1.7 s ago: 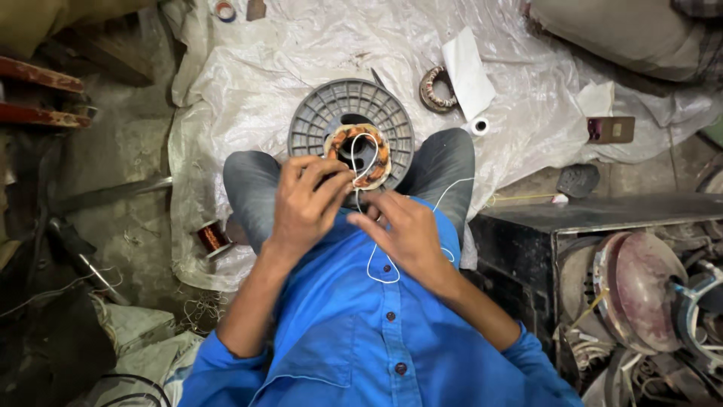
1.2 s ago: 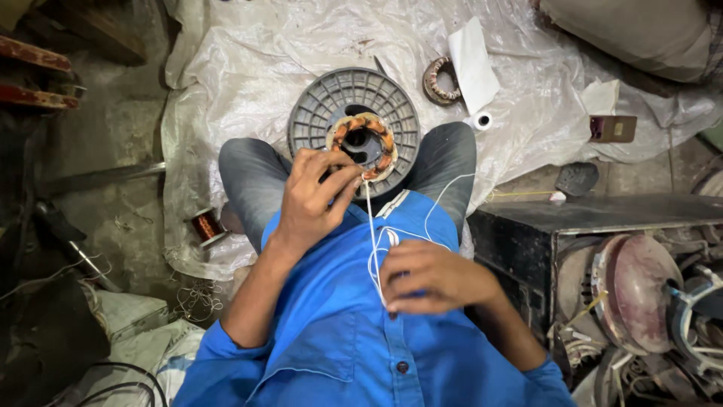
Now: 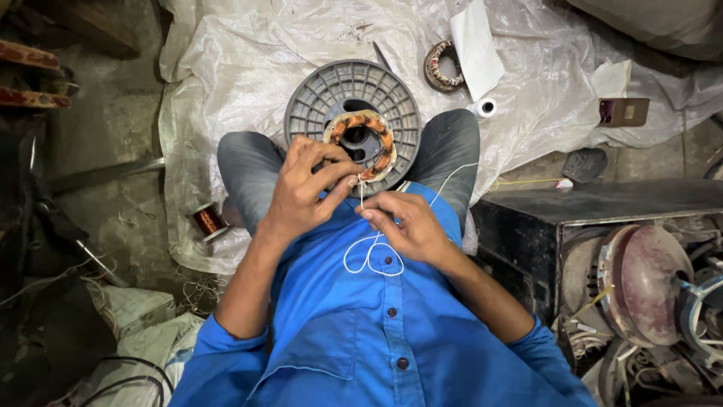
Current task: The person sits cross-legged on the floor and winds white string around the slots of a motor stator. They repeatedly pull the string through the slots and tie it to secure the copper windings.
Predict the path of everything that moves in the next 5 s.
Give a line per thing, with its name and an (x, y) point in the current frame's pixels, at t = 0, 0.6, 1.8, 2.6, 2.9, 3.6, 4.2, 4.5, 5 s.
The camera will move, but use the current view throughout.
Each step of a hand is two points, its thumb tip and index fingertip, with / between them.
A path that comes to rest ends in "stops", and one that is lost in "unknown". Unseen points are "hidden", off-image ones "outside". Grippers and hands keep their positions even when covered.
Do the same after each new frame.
left hand: (355, 181)/(355, 169) (355, 184)/(355, 167) (353, 181)/(352, 168) (352, 185)/(364, 175) (363, 184)/(366, 173) (369, 180)/(366, 166) (364, 182)/(366, 163) stops
right hand: (364, 214)/(360, 208) (373, 224)/(371, 218) (364, 209)/(362, 208) (368, 209)/(360, 210) (371, 207)/(362, 208) (376, 211)/(369, 216) (369, 248)/(372, 247) stops

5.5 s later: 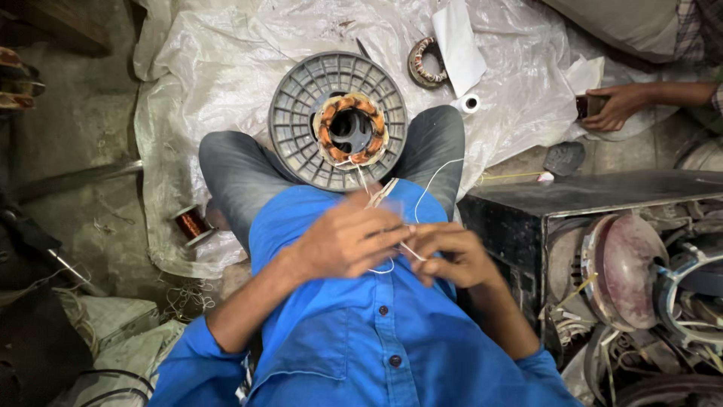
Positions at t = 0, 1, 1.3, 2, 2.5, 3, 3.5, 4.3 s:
white string: (395, 237) (368, 228) (356, 192) (334, 190) (341, 204) (338, 194) (332, 190) (374, 247)
left hand: (386, 247)/(401, 230) (342, 253)/(344, 248) (231, 219)/(220, 187) (124, 190)/(136, 194) (284, 214)/(296, 207) (286, 187)/(290, 179) (352, 210)/(344, 189) (371, 266)/(381, 247)
right hand: (427, 268)/(421, 266) (404, 214)/(403, 205) (468, 179)/(471, 169) (453, 187)/(456, 179) (403, 208)/(407, 198) (377, 196)/(383, 190) (366, 197)/(361, 190) (475, 153)/(475, 131)

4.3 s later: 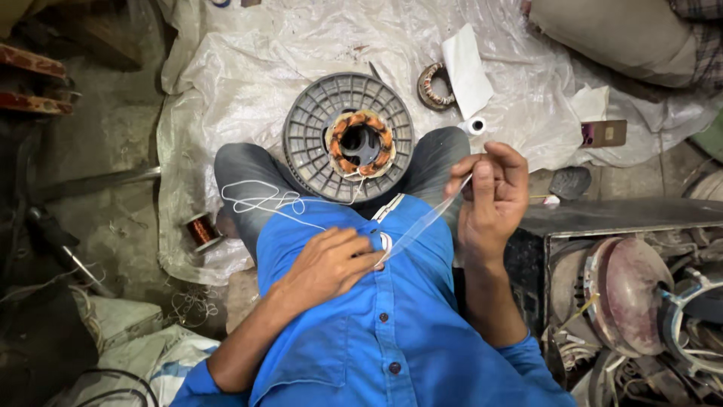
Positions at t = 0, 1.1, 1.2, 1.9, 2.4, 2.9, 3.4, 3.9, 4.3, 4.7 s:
white string: (378, 256) (358, 243) (365, 231) (366, 245) (365, 247) (365, 245) (360, 240) (362, 231) (345, 213) (356, 190)
left hand: (375, 274)/(385, 256) (369, 219)/(361, 217) (365, 211)/(358, 211) (366, 192)/(355, 182) (360, 190)/(356, 182) (361, 189)/(355, 181) (366, 202)/(370, 194) (402, 270)/(410, 259) (369, 234)/(384, 227) (351, 211)/(371, 212)
right hand: (481, 168)/(481, 147) (386, 227)/(395, 195) (376, 218)/(379, 201) (392, 139)/(397, 138) (389, 138)/(393, 134) (377, 144)/(380, 138) (380, 171)/(377, 144) (394, 265)/(384, 261) (456, 215)/(433, 208) (458, 175)/(483, 140)

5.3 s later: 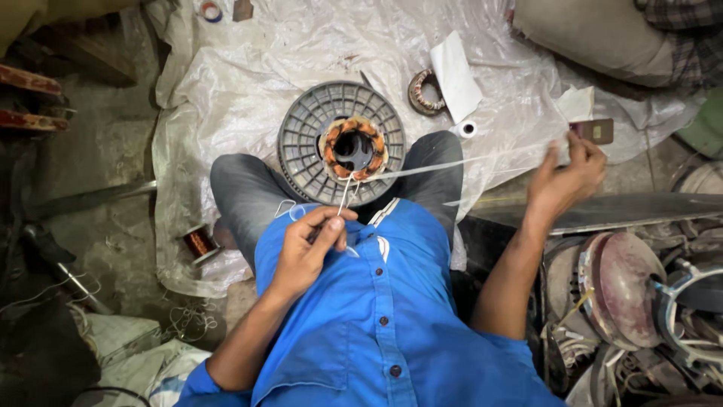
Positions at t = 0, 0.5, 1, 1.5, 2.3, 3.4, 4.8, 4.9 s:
white string: (390, 175) (394, 172) (382, 177) (344, 196) (354, 182) (371, 176) stops
left hand: (340, 221)/(355, 217) (340, 223)/(353, 225) (335, 219)/(349, 223) (339, 222)/(353, 225) (332, 194)/(358, 194) (339, 186)/(338, 172) (339, 187)/(352, 173) (339, 187)/(351, 175)
right hand: (558, 137)/(574, 133) (524, 147)/(519, 156) (462, 176)/(455, 176) (404, 204)/(401, 181) (359, 211)/(354, 197) (371, 200)/(375, 196) stops

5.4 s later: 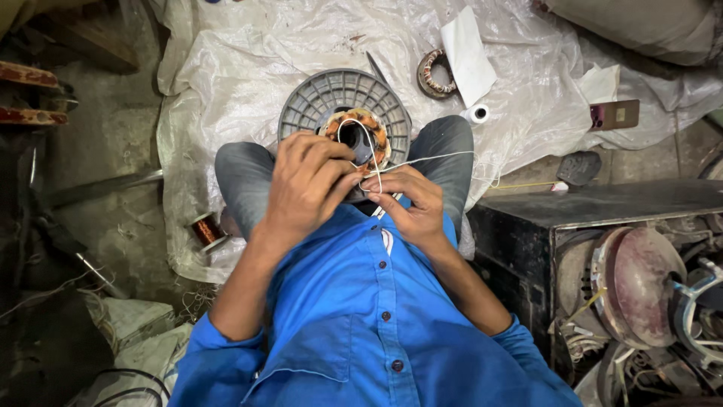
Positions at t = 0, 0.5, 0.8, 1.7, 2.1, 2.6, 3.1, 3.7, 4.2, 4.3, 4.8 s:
white string: (374, 170) (375, 171) (373, 174) (376, 171) (377, 172) (377, 170) (375, 170) (367, 161) (357, 150) stops
left hand: (359, 178)/(348, 170) (347, 182)/(352, 168) (349, 182)/(349, 166) (330, 167)/(324, 163) (336, 181)/(344, 166) (346, 181)/(346, 173) (352, 173)/(347, 166) (357, 179)/(352, 171) (352, 177)/(350, 166) (352, 177)/(350, 166) (357, 179)/(349, 171)
right hand: (371, 194)/(375, 189) (371, 193)/(375, 188) (372, 192)/(375, 187) (373, 191)/(377, 187) (373, 192)/(377, 187) (374, 191)/(377, 187) (373, 192)/(376, 188) (365, 182)/(370, 177) (355, 167)/(364, 155) stops

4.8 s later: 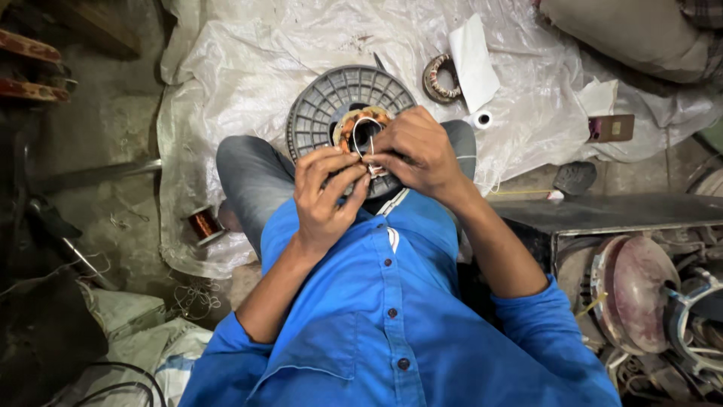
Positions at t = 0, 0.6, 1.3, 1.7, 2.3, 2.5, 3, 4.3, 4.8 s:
white string: (371, 147) (368, 143) (369, 142) (367, 143) (363, 139) (368, 144) (389, 176) (364, 207) (363, 211)
right hand: (367, 160)/(378, 149) (368, 157)/(377, 147) (365, 155)/(377, 144) (364, 155)/(376, 145) (368, 152)/(372, 139) (393, 150)/(402, 134) (401, 194)/(409, 191) (366, 217)/(360, 212) (364, 223)/(353, 219)

